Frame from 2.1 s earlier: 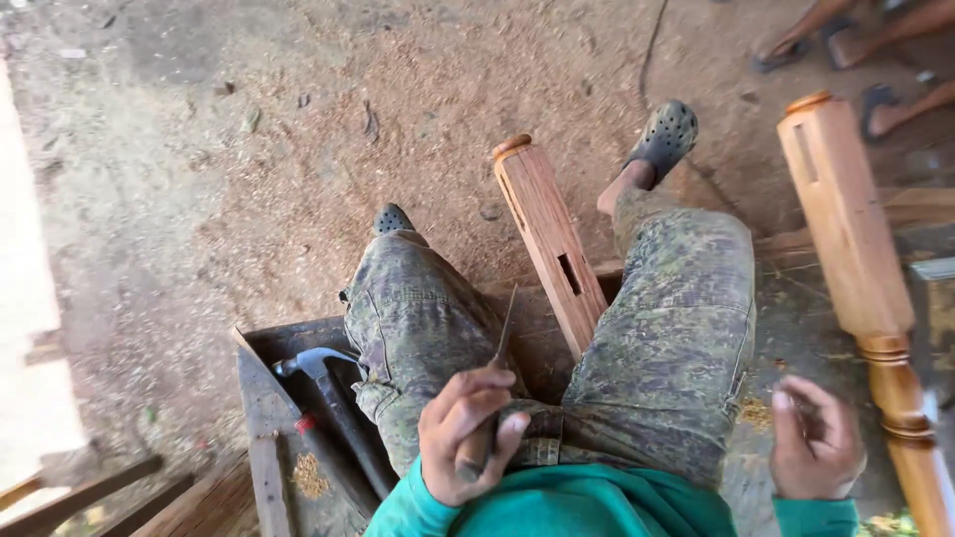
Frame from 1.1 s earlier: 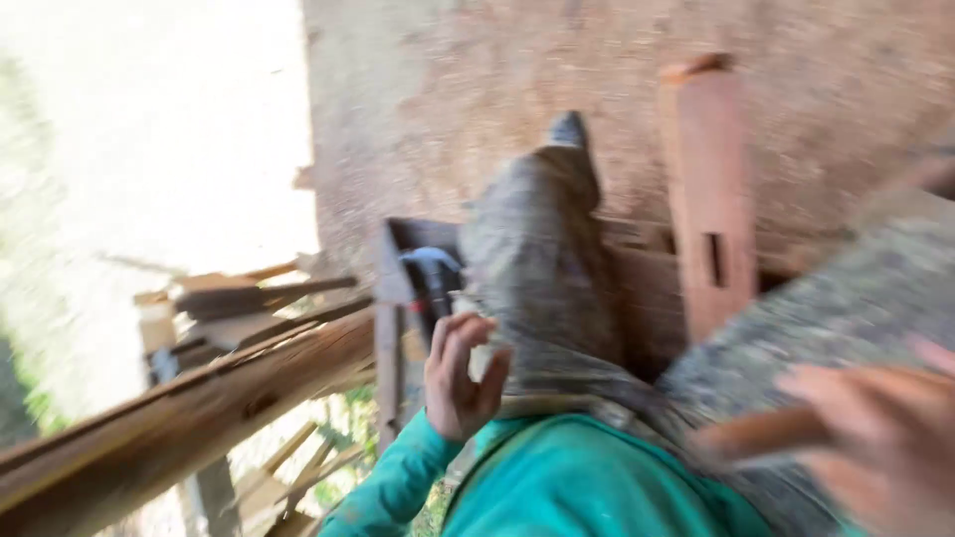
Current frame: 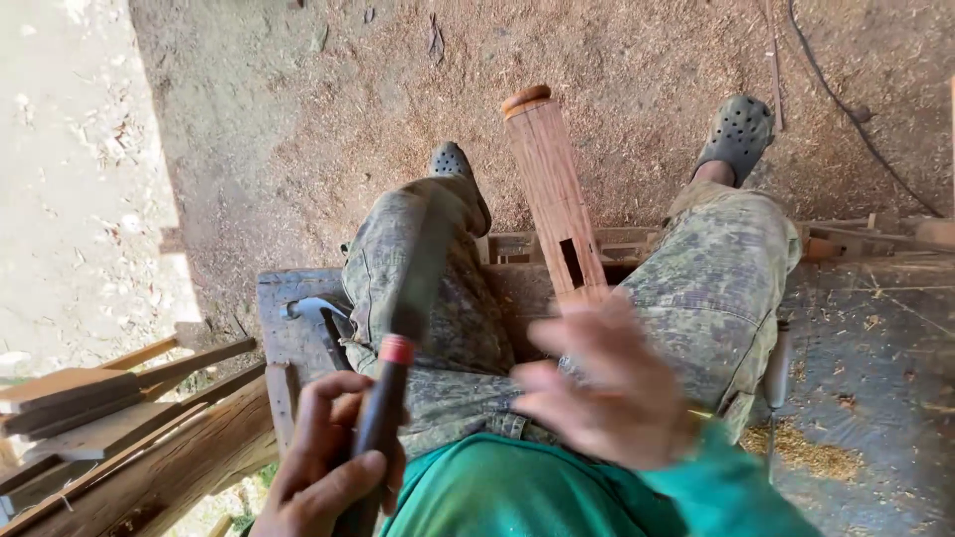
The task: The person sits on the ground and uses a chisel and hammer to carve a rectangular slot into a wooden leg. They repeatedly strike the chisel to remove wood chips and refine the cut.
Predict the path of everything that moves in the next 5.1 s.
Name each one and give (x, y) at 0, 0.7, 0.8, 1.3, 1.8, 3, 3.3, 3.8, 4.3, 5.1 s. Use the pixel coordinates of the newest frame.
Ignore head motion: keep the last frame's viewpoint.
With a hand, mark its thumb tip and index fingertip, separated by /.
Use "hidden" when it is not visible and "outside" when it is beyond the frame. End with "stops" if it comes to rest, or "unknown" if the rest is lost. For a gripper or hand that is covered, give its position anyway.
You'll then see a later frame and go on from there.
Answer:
wide chisel with red collar: (394, 355) (478, 426) (472, 405) (459, 405) (493, 402) (536, 350) (536, 347) (538, 345) (531, 327) (537, 323)
claw hammer: (331, 343) (331, 343) (331, 343) (335, 357) (307, 393) (396, 354) (394, 354) (392, 357) (392, 348) (284, 359)
left hand: (370, 461)/(354, 383) outside outside/(364, 521) (359, 396)/(338, 395) (335, 402)/(332, 421) (410, 389)/(406, 381) (406, 388)/(399, 389) (404, 389)/(397, 389) (385, 377)/(395, 381) (331, 402)/(328, 363)
right hand: (540, 377)/(575, 362) (435, 405)/(438, 388) (420, 407)/(445, 386) (419, 416)/(419, 386) (408, 423)/(447, 407) (447, 378)/(492, 364) (448, 373)/(491, 357) (450, 370)/(495, 356) (451, 348)/(492, 330) (456, 328)/(504, 318)

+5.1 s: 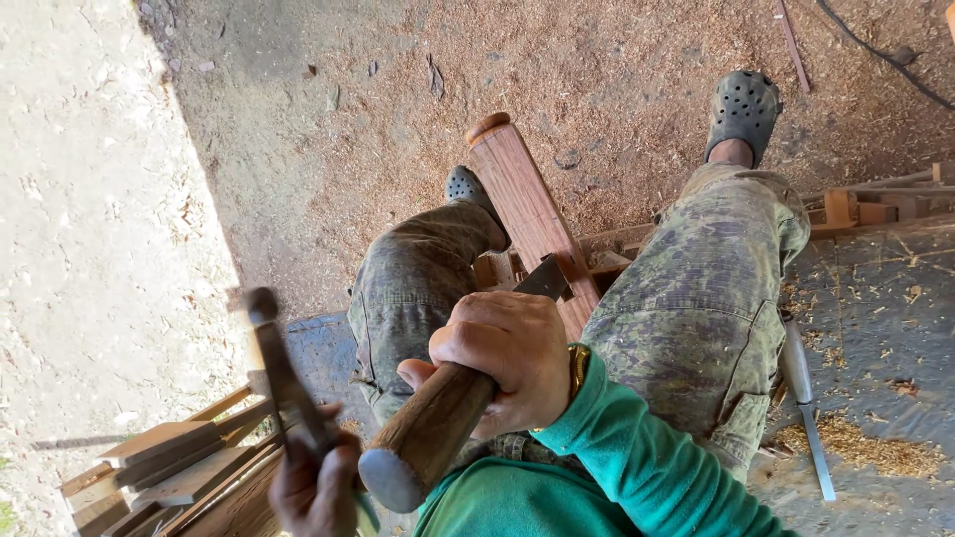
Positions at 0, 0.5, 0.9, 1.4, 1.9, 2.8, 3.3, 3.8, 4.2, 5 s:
wide chisel with red collar: (480, 365) (473, 366) (470, 391) hidden hidden hidden hidden (545, 267) (492, 332) (489, 317)
claw hammer: (298, 410) (324, 450) (357, 499) outside (423, 508) (413, 517) (437, 453) (402, 465) (410, 431) (409, 433)
right hand: (405, 379)/(442, 367) (407, 364)/(436, 366) (416, 380)/(444, 382) (493, 348)/(469, 327) (568, 336)/(512, 285) (518, 304)/(502, 292) (531, 310)/(520, 297) (522, 315)/(516, 304) (462, 383)/(482, 368) (456, 361)/(484, 352)

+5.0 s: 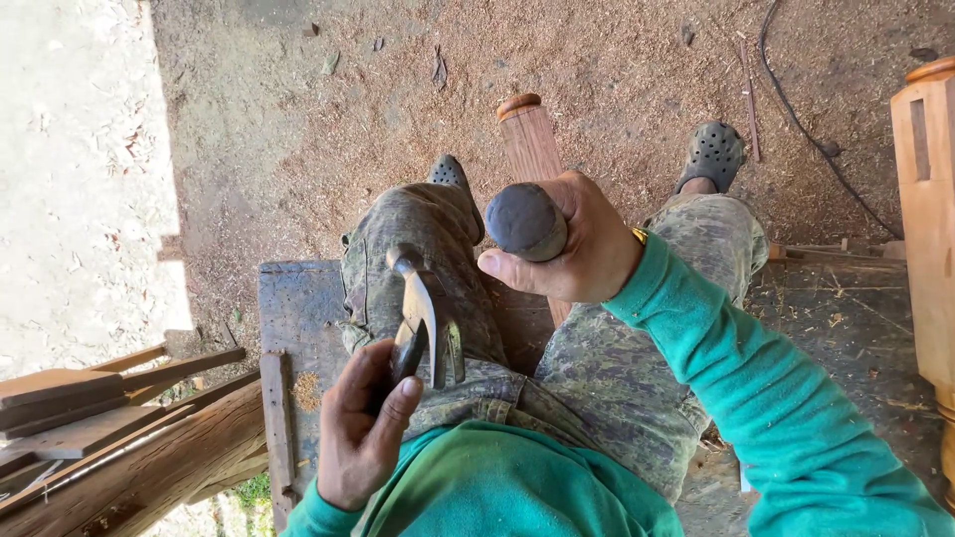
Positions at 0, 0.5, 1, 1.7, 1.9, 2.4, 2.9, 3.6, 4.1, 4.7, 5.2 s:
wide chisel with red collar: (533, 227) (523, 229) (528, 234) (575, 267) hidden hidden hidden hidden (615, 162) (550, 240) (578, 232)
claw hammer: (407, 351) (378, 327) (391, 324) (468, 367) (497, 335) (502, 337) (512, 355) (522, 360) (351, 337) (357, 344) (479, 360)
left hand: (416, 382)/(413, 351) (387, 374)/(361, 305) (407, 372)/(398, 281) (459, 393)/(475, 332) (458, 385)/(490, 318) (482, 387)/(493, 336) (487, 392)/(510, 335) (487, 374)/(515, 329) (373, 379)/(334, 298) (373, 390)/(336, 310) (449, 409)/(445, 343)
right hand: (491, 265)/(521, 259) (486, 273)/(503, 260) (510, 273)/(515, 265) (535, 276)/(535, 273) (535, 285)/(536, 277) (550, 261)/(546, 273) (560, 276)/(563, 269) (542, 269)/(558, 268) (558, 168)/(586, 147) (496, 288)/(523, 266) (525, 291)/(522, 272)

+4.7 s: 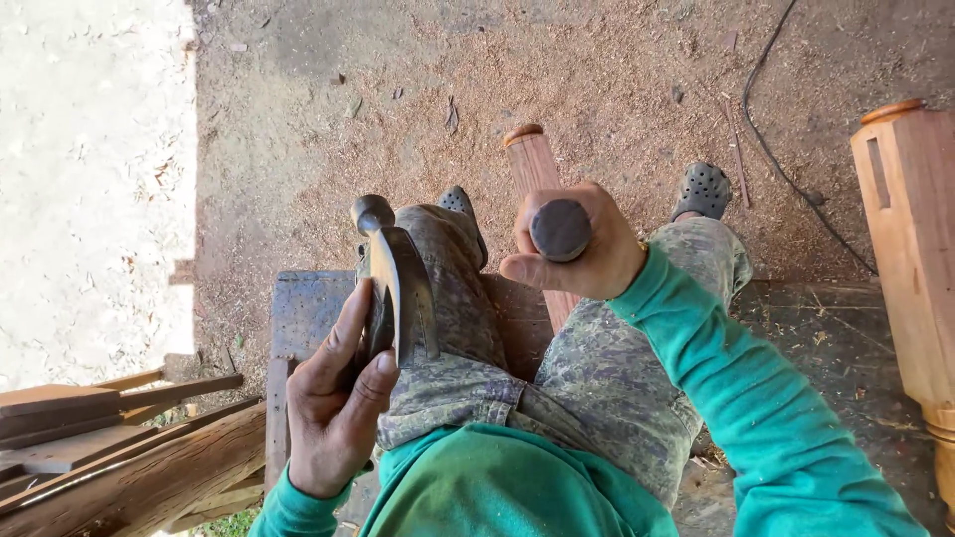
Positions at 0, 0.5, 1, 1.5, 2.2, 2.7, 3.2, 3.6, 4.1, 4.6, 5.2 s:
wide chisel with red collar: (560, 233) (585, 222) (615, 210) (653, 194) (627, 238) (620, 243) (614, 247) (613, 246) (625, 242) (628, 237) (619, 238)
claw hammer: (380, 321) (496, 321) (510, 322) (403, 300) (425, 308) stops
left hand: (392, 364)/(364, 289) (466, 369)/(469, 300) (494, 365)/(512, 298) (414, 333)/(400, 282) (428, 329)/(419, 293) (426, 325)/(417, 287) (425, 325)/(416, 288) (425, 324)/(416, 288) (427, 325)/(419, 287) (428, 326)/(419, 289) (425, 320)/(418, 281)
right hand: (510, 275)/(535, 256) (534, 289)/(531, 270) (585, 217)/(562, 243) (631, 256)/(629, 216) (662, 269)/(624, 240) (657, 283)/(617, 254) (642, 292)/(609, 261) (637, 288)/(606, 259) (633, 273)/(609, 249) (642, 267)/(615, 245) (621, 270)/(600, 247)

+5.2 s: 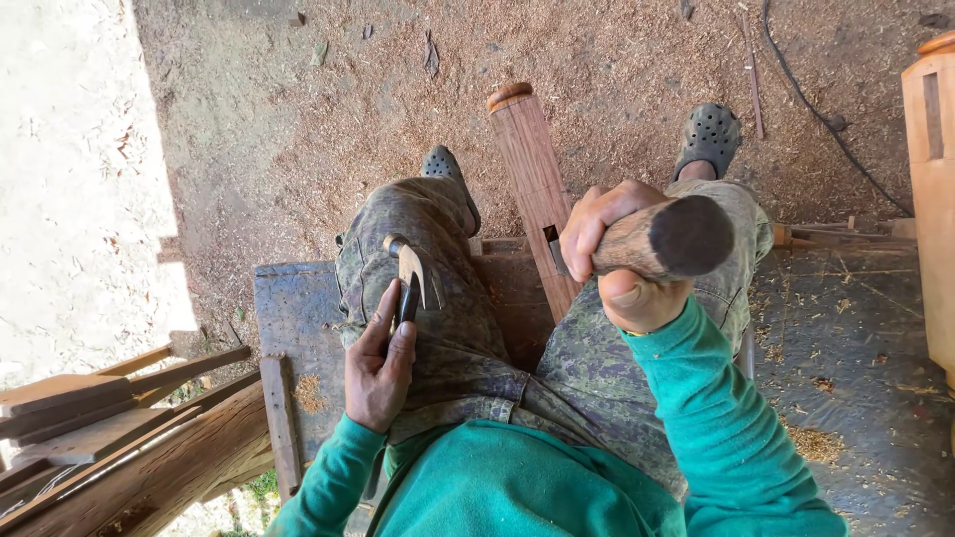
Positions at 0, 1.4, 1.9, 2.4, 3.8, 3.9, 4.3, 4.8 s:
wide chisel with red collar: (612, 248) (680, 214) (636, 213) (575, 230) (652, 246) (651, 248) (558, 251) (609, 227)
claw hammer: (406, 303) (543, 347) (608, 331) (520, 329) (432, 340) (447, 344) (544, 384) (556, 347)
left hand: (406, 325)/(394, 282) (500, 379)/(565, 305) (564, 379)/(651, 298) (513, 343)/(584, 279) (426, 382)/(460, 297) (431, 382)/(467, 299) (503, 419)/(558, 339) (538, 375)/(605, 309)
right hand: (615, 297)/(591, 252) (650, 204)/(654, 206) (566, 230)/(579, 229) (623, 174)/(616, 219) (761, 322)/(627, 247) (759, 314)/(627, 244) (682, 278)/(606, 256) (594, 248)/(564, 259)

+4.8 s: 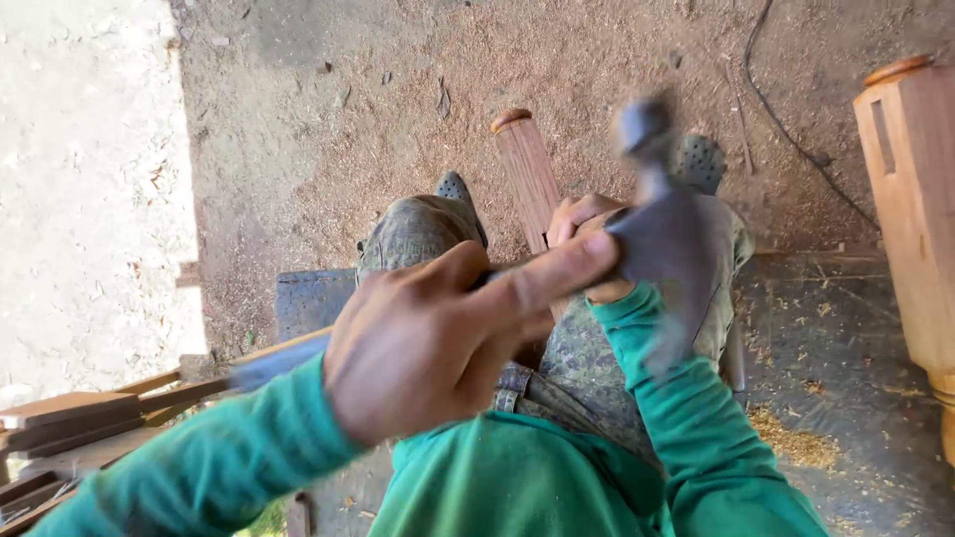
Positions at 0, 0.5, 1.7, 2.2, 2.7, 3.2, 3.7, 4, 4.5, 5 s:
narrow chisel: (734, 373) (734, 373) (734, 373) (734, 373) (734, 373) (734, 373) (734, 373) (734, 373) (734, 373) (904, 413)
wide chisel with red collar: (600, 227) (589, 228) hidden hidden (605, 224) (657, 223) (871, 254) (805, 316) (808, 382) (808, 382)
claw hammer: (552, 283) (531, 292) (571, 290) (547, 282) (561, 285) (504, 288) (410, 342) (402, 328) (420, 341) (426, 343)
left hand: (538, 314)/(589, 245) (509, 324)/(554, 256) (525, 325)/(561, 226) (538, 310)/(587, 243) (541, 328)/(586, 256) (491, 328)/(522, 266) (421, 364)/(413, 331) (412, 343)/(406, 319) (429, 359)/(422, 338) (438, 359)/(433, 339)
right hand: (587, 242)/(561, 257) (634, 206)/(632, 204) (711, 236)/(728, 223) (611, 220)/(604, 230) (578, 240)/(587, 252) (756, 230)/(683, 192) (827, 304)/(872, 230) (774, 317)/(810, 297) (759, 352)/(787, 344) outside/(952, 399)

